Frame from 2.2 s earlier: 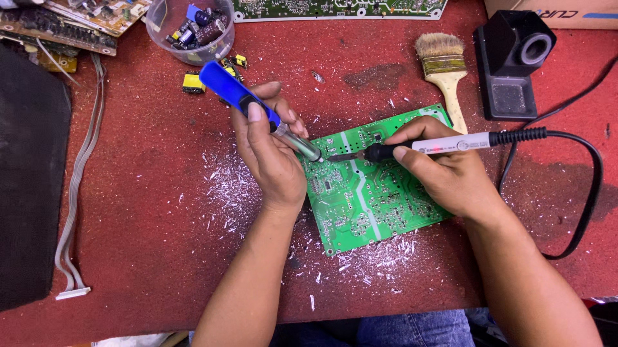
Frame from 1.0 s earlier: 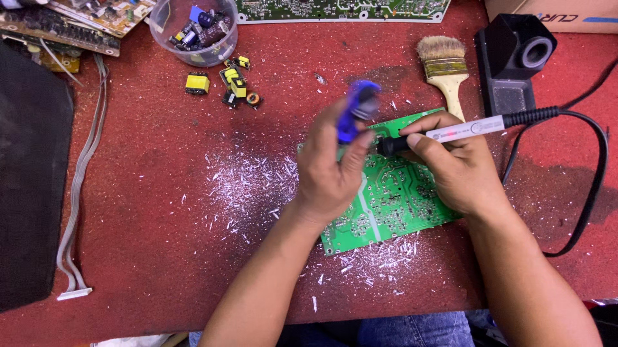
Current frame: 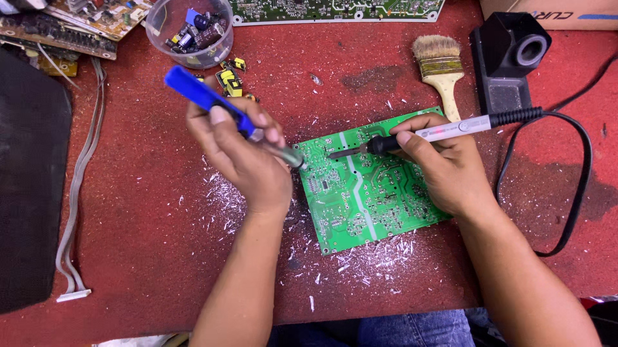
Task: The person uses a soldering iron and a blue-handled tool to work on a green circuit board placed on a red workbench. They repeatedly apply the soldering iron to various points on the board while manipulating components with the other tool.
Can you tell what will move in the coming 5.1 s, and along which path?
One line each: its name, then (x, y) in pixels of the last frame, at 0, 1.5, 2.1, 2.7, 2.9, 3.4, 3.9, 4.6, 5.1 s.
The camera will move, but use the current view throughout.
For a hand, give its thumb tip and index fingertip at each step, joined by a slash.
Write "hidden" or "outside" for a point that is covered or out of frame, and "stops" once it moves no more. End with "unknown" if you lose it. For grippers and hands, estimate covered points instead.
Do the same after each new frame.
blue desoldering pump: (239, 120) (230, 131) (236, 123) (253, 103) (256, 102) (255, 107) (219, 92) (229, 128) (246, 121)
left hand: (218, 110)/(212, 88) (168, 125)/(253, 143) (213, 107)/(208, 81) (246, 94)/(245, 69) (247, 95)/(243, 64) (252, 100)/(252, 70) (222, 89)/(214, 62) (189, 109)/(247, 138) (223, 113)/(224, 89)
right hand: (401, 136)/(397, 132) (392, 145)/(387, 140) (392, 145)/(386, 140) (390, 148)/(386, 141) (390, 147)/(386, 141) (393, 143)/(388, 138) stops

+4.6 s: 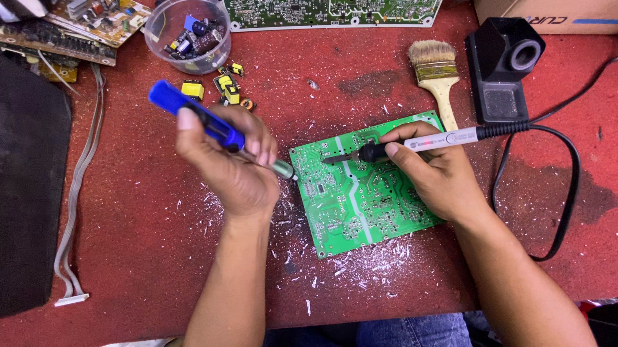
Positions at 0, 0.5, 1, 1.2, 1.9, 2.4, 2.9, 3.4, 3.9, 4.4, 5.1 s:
blue desoldering pump: (226, 133) (244, 125) (253, 124) (263, 121) (279, 107) (200, 136) (208, 128) (232, 124) (236, 123) (243, 122) (254, 119)
soldering iron: (427, 143) (427, 143) (427, 142) (430, 138) (435, 135) (427, 140) (424, 145) (417, 150) (418, 152) (417, 164) (428, 145)
left hand: (186, 114)/(244, 142) (221, 118)/(223, 94) (235, 114)/(241, 88) (250, 114)/(264, 93) (306, 119)/(290, 76) (134, 115)/(217, 144) (178, 113)/(180, 93) (207, 111)/(214, 89) (212, 110)/(218, 89) (225, 111)/(233, 87) (269, 110)/(250, 84)
right hand: (389, 146)/(384, 141) (391, 147)/(385, 142) (391, 147)/(385, 142) (395, 141)/(389, 136) (400, 137)/(395, 133) (392, 142)/(386, 138) (389, 147)/(383, 143) (381, 152)/(376, 146) (382, 154)/(377, 147) (378, 165)/(373, 158) (392, 147)/(387, 144)

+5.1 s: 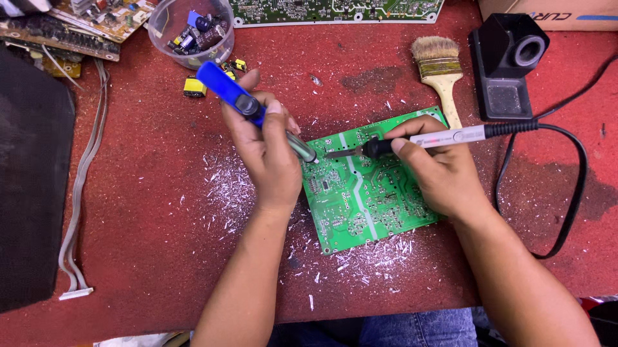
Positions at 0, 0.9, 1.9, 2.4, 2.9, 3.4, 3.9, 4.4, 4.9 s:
blue desoldering pump: (258, 113) (202, 132) (192, 141) (193, 131) (296, 108) (235, 99) (208, 107) (210, 90) (213, 124)
soldering iron: (432, 140) (446, 123) (447, 123) (449, 122) (461, 120) (457, 122) (449, 121) (433, 124) (430, 126)
left hand: (273, 103)/(254, 78) (171, 108)/(180, 100) (184, 113)/(180, 102) (142, 113)/(166, 95) (325, 111)/(319, 85) (258, 88)/(236, 59) (187, 96)/(174, 66) (214, 84)/(193, 53) (156, 109)/(230, 121)
right hand: (396, 142)/(390, 139) (419, 120)/(411, 118) (415, 120)/(407, 117) (417, 119)/(409, 116) (427, 112)/(422, 106) (419, 115)/(417, 108) (404, 122)/(408, 111) (402, 122)/(401, 126) (400, 124)/(399, 128)

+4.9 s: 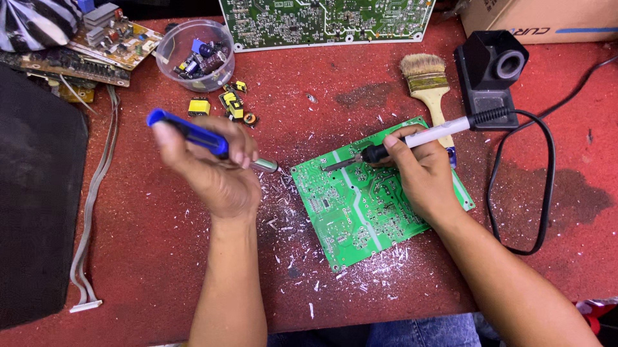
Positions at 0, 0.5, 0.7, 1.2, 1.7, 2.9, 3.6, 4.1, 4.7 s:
blue desoldering pump: (214, 144) (220, 139) (243, 134) (249, 132) (251, 131) (260, 129) (262, 128) (261, 131) (334, 132)
soldering iron: (418, 139) (417, 139) (417, 139) (417, 139) (414, 143) (413, 159) (412, 163) (414, 161) (454, 138)
left hand: (164, 133)/(229, 140) (193, 126)/(190, 98) (214, 120)/(227, 96) (231, 123)/(236, 98) (237, 122)/(244, 99) (253, 121)/(259, 101) (256, 122)/(263, 101) (251, 125)/(259, 102) (341, 145)/(337, 117)
right hand: (390, 138)/(389, 141) (388, 138)/(387, 141) (388, 138)/(388, 138) (388, 139)/(388, 139) (384, 145)/(384, 145) (366, 160)/(372, 156) (362, 163)/(369, 156) (368, 163)/(371, 157) (401, 139)/(404, 134)

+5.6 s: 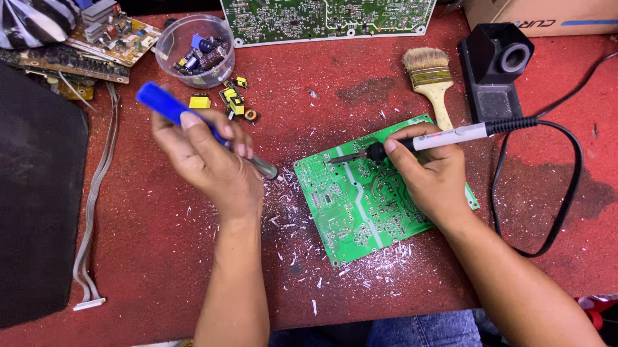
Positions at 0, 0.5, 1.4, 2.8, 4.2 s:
blue desoldering pump: (211, 132) (249, 130) (264, 125) (261, 120) (221, 133)
soldering iron: (434, 141) (425, 143) (417, 145) (416, 156) (436, 145)
left hand: (190, 115)/(171, 96) (234, 120)/(241, 96) (259, 121)/(268, 96) (250, 113)/(275, 101) (196, 130)/(238, 111)
right hand: (389, 141)/(390, 142) (380, 147)/(382, 140) (374, 149)/(377, 143) (371, 158)/(371, 150) (392, 144)/(389, 140)

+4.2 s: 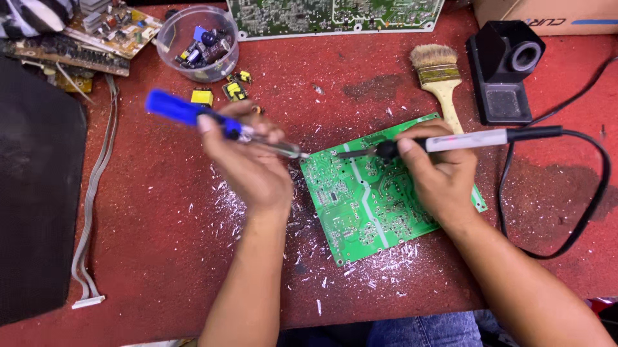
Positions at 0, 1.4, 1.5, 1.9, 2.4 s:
blue desoldering pump: (228, 127) (270, 117) (270, 117) (265, 117) (260, 117)
soldering iron: (448, 144) (430, 151) (430, 152) (428, 158) (428, 159)
left hand: (202, 123)/(246, 105) (265, 112)/(296, 109) (266, 112)/(297, 109) (256, 111)/(291, 105) (247, 113)/(282, 101)
right hand: (402, 142)/(400, 137) (382, 151)/(383, 144) (382, 150)/(383, 146) (377, 155)/(377, 150) (377, 156)/(377, 149)

